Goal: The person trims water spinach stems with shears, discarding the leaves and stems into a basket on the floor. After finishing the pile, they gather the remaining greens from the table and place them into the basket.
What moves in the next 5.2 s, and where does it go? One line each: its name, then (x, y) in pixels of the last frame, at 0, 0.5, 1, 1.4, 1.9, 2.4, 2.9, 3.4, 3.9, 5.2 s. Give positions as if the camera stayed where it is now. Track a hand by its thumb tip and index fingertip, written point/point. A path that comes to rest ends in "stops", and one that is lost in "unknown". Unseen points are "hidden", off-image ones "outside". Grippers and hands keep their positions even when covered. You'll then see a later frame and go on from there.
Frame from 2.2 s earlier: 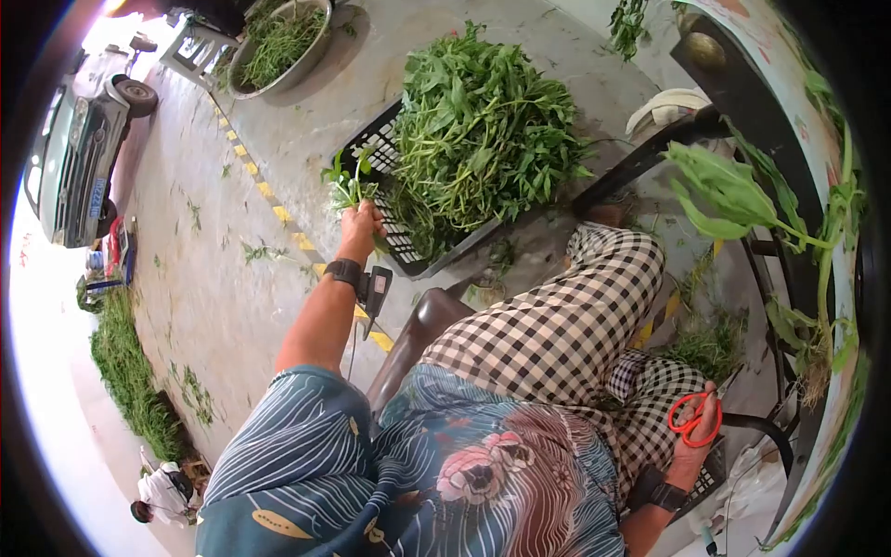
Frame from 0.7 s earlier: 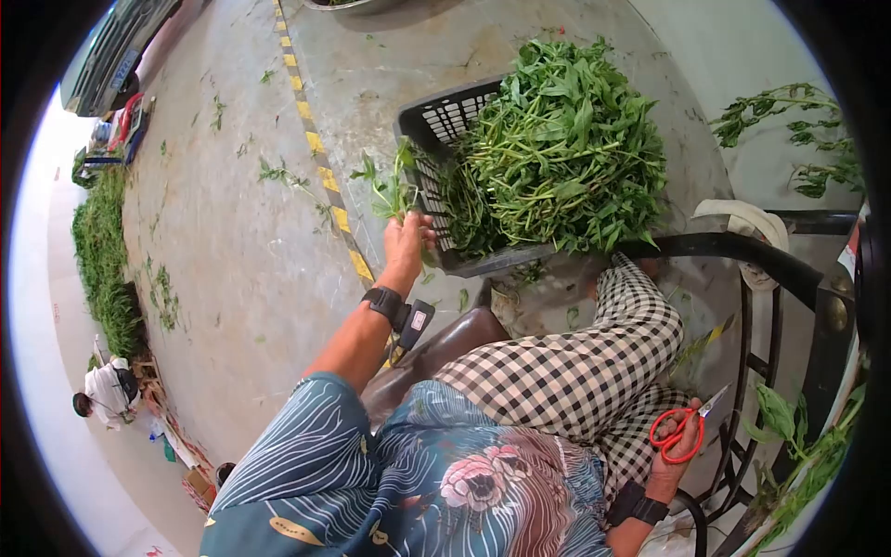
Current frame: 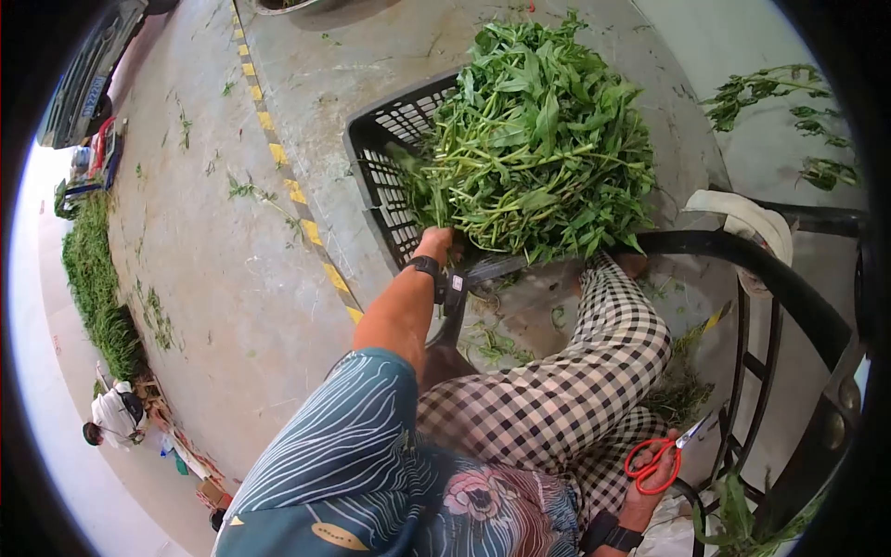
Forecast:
red-handled shears: (667, 453) (664, 450) (664, 440) (667, 438) (669, 442) (663, 446) (656, 447) (668, 471) (667, 466) outside
small bunch of water spinach: (429, 199) (428, 210) (403, 213) (376, 252) (455, 266) (445, 246) hidden hidden hidden hidden
left hand: (455, 229)/(455, 233) (456, 261)/(460, 248) (404, 243)/(406, 251) (341, 252)/(334, 244) (417, 242)/(424, 235) (410, 248)/(416, 237) (657, 336)/(678, 327) unknown
right hand: (674, 447)/(673, 431) (674, 442)/(670, 427) (672, 435)/(669, 417) (675, 433)/(671, 414) (678, 441)/(674, 420) (670, 445)/(668, 424) (658, 439)/(660, 424) (668, 470)/(675, 453) (666, 467)/(671, 448) outside/(690, 543)

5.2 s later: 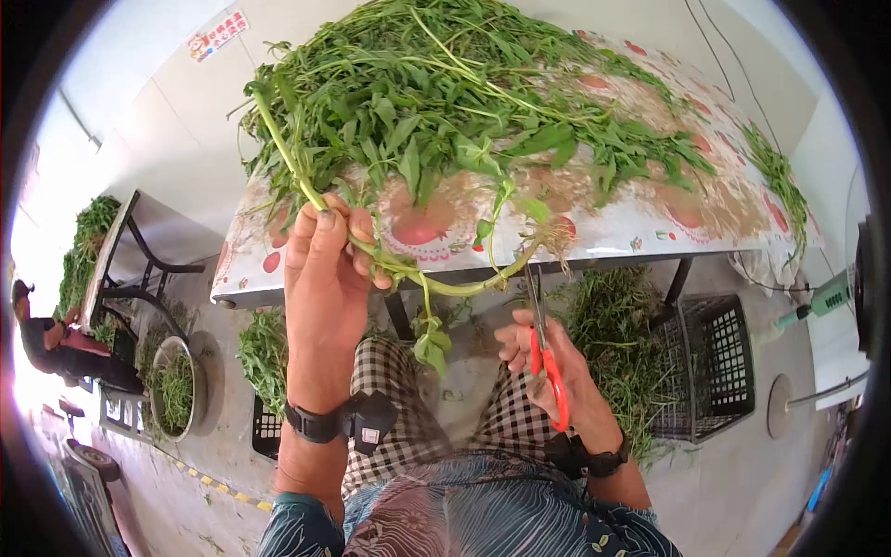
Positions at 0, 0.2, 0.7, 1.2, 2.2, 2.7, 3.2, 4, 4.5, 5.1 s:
red-handled shears: (543, 344) (561, 337) (616, 335) (629, 333) (704, 351) (639, 335) (591, 337) (640, 159) (678, 289) (574, 376)
long thick water spinach stem: (317, 203) (366, 202) (462, 182) (517, 191) (443, 180) (440, 186) (474, 235) (526, 243) (554, 240) (538, 274)
left hand: (327, 214)/(341, 201) (373, 214)/(387, 208) (477, 201)/(493, 192) (542, 218)/(551, 214) (472, 211)/(486, 200) (451, 259)/(473, 245) (449, 396)/(455, 374) (385, 353)/(384, 339) (393, 367)/(391, 353) (376, 415)/(376, 400)
right hand: (512, 380)/(520, 314) (525, 371)/(543, 301) (574, 366)/(608, 293) (603, 333)/(619, 299) (709, 342)/(702, 319) (617, 338)/(607, 295) (567, 340)/(552, 304) (614, 151)/(606, 125) (693, 295)/(641, 260) (573, 397)/(552, 363)

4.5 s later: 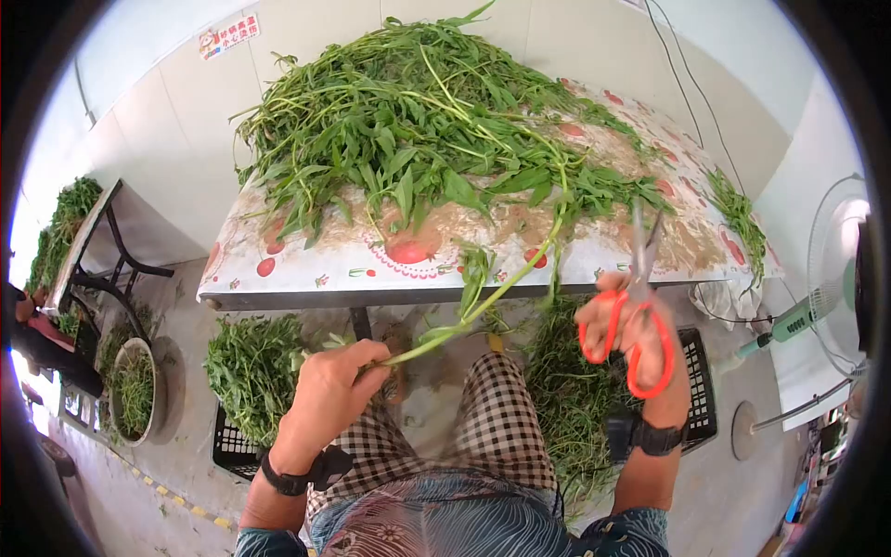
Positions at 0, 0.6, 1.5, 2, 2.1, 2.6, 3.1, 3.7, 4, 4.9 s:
red-handled shears: (635, 304) (546, 383) (474, 407) (451, 405) (455, 401) (464, 404) (465, 421) (469, 429) (475, 432) (429, 452)
long thick water spinach stem: (529, 266) (514, 294) (460, 331) (446, 337) (462, 323) (470, 310) (466, 318) (198, 310) (166, 291) (271, 371)
left hand: (380, 373)/(379, 360) (362, 417)/(363, 402) (342, 423)/(343, 408) (346, 432)/(348, 416) (353, 433)/(354, 413) (343, 443)/(346, 424) (348, 450)/(345, 443) (210, 413)/(220, 401) (205, 416)/(212, 400) (262, 480)/(258, 446)
right hand: (647, 305)/(604, 283) (547, 397)/(524, 374) (463, 427)/(454, 396) (447, 419)/(430, 397) (452, 411)/(432, 394) (458, 411)/(439, 396) (458, 432)/(439, 409) (465, 448)/(442, 420) (467, 460)/(448, 424) (423, 481)/(396, 425)

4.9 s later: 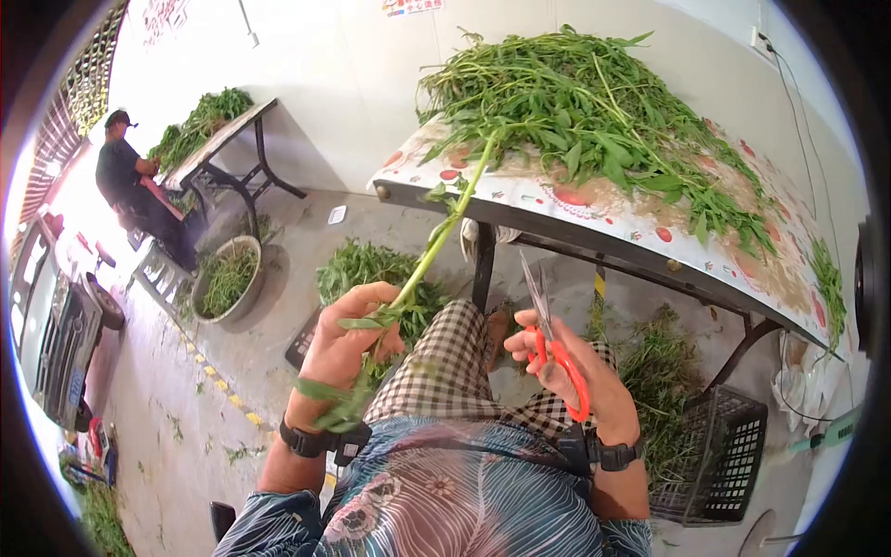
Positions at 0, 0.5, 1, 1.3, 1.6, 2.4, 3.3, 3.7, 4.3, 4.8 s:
red-handled shears: (548, 343) (522, 349) (526, 366) (538, 365) (546, 363) (552, 357) (556, 329) (556, 320) (561, 313) (563, 336)
long thick water spinach stem: (448, 226) (512, 254) (555, 278) (554, 285) (565, 292) (572, 296) (562, 272) (567, 257) (538, 269) (460, 288)
left hand: (384, 317)/(397, 290) (395, 353)/(416, 326) (421, 346)/(437, 334) (424, 347)/(438, 333) (433, 357)/(453, 342) (438, 359)/(452, 346) (482, 378)/(495, 362) (493, 364)/(502, 355) (483, 348)/(496, 337) (400, 313)/(406, 316)
right hand: (539, 358)/(525, 318) (514, 358)/(500, 332) (521, 377)/(509, 356) (538, 374)/(523, 357) (543, 370)/(529, 352) (548, 363)/(533, 347) (551, 329)/(534, 315) (555, 321)/(536, 304) (556, 311)/(542, 298) (557, 333)/(541, 322)

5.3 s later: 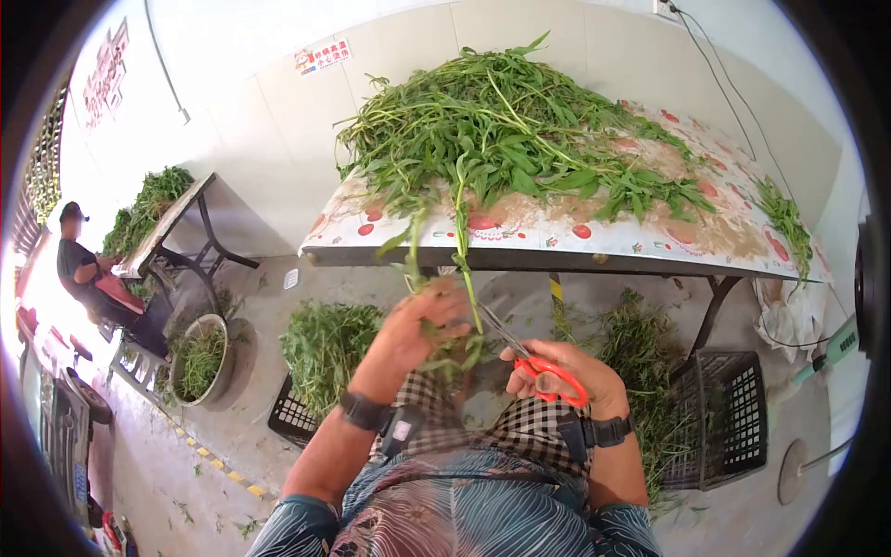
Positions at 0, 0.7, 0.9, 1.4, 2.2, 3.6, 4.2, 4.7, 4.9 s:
red-handled shears: (529, 361) (538, 354) (540, 336) (521, 344) (522, 340) (485, 337) (474, 337) (478, 349) (480, 352)
long thick water spinach stem: (418, 278) (416, 277) (396, 284) (409, 303) (449, 326) (447, 359) (432, 335) (445, 325) (444, 327)
left hand: (428, 289)/(448, 283) (407, 315)/(417, 311) (383, 330)/(389, 305) (380, 352)/(379, 340) (392, 376)/(399, 364) (393, 365)/(411, 360) (412, 374)/(408, 374) (419, 380)/(417, 371) (417, 377)/(416, 372)
right hand: (534, 381)/(508, 356) (546, 366)/(518, 345) (548, 344)/(521, 330) (534, 358)/(502, 338) (517, 348)/(502, 330) (488, 330)/(462, 334) (470, 339)/(452, 334) (476, 354)/(455, 345) (478, 358)/(459, 350)

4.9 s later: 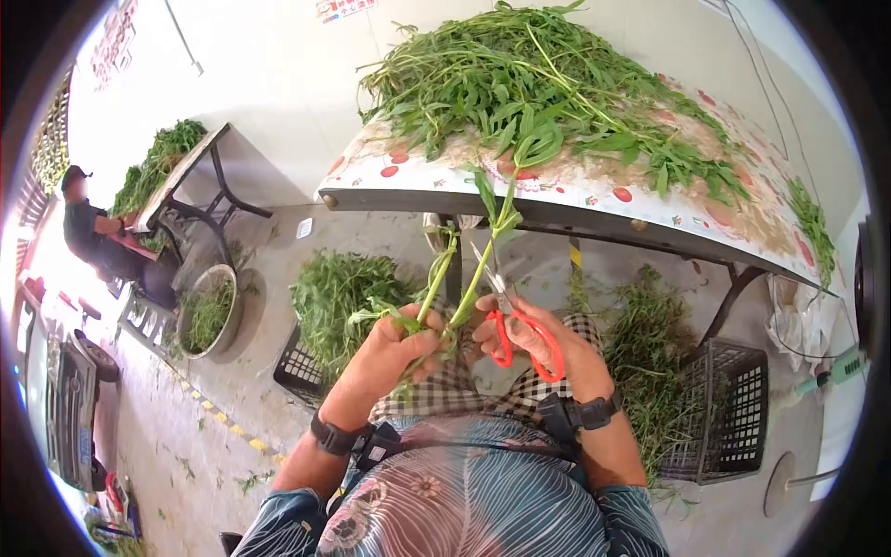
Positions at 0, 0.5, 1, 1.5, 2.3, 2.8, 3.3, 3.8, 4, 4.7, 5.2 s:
red-handled shears: (508, 312) (534, 332) (534, 332) (504, 312) (463, 358) (476, 347) (507, 346) (509, 339) (527, 329) (544, 334) (546, 329)
long thick water spinach stem: (472, 281) (367, 236) (354, 246) (432, 246) (377, 268) (330, 289) (349, 267) (409, 279) (405, 269) (320, 272) (269, 345)
left hand: (438, 335)/(438, 329) (340, 289)/(361, 269) (353, 284)/(366, 268) (439, 288)/(452, 268) (391, 304)/(413, 289) (346, 303)/(358, 283) (344, 269)/(348, 253) (431, 292)/(439, 274) (427, 275)/(441, 263) (332, 298)/(336, 278) (267, 314)/(271, 313)
right hand: (508, 318)/(484, 308) (540, 340)/(511, 329) (534, 340)/(512, 328) (475, 322)/(480, 290) (453, 369)/(447, 314) (452, 350)/(454, 313) (489, 364)/(483, 340) (493, 350)/(487, 326) (518, 330)/(501, 325) (552, 329)/(526, 326) (550, 319)/(532, 320)

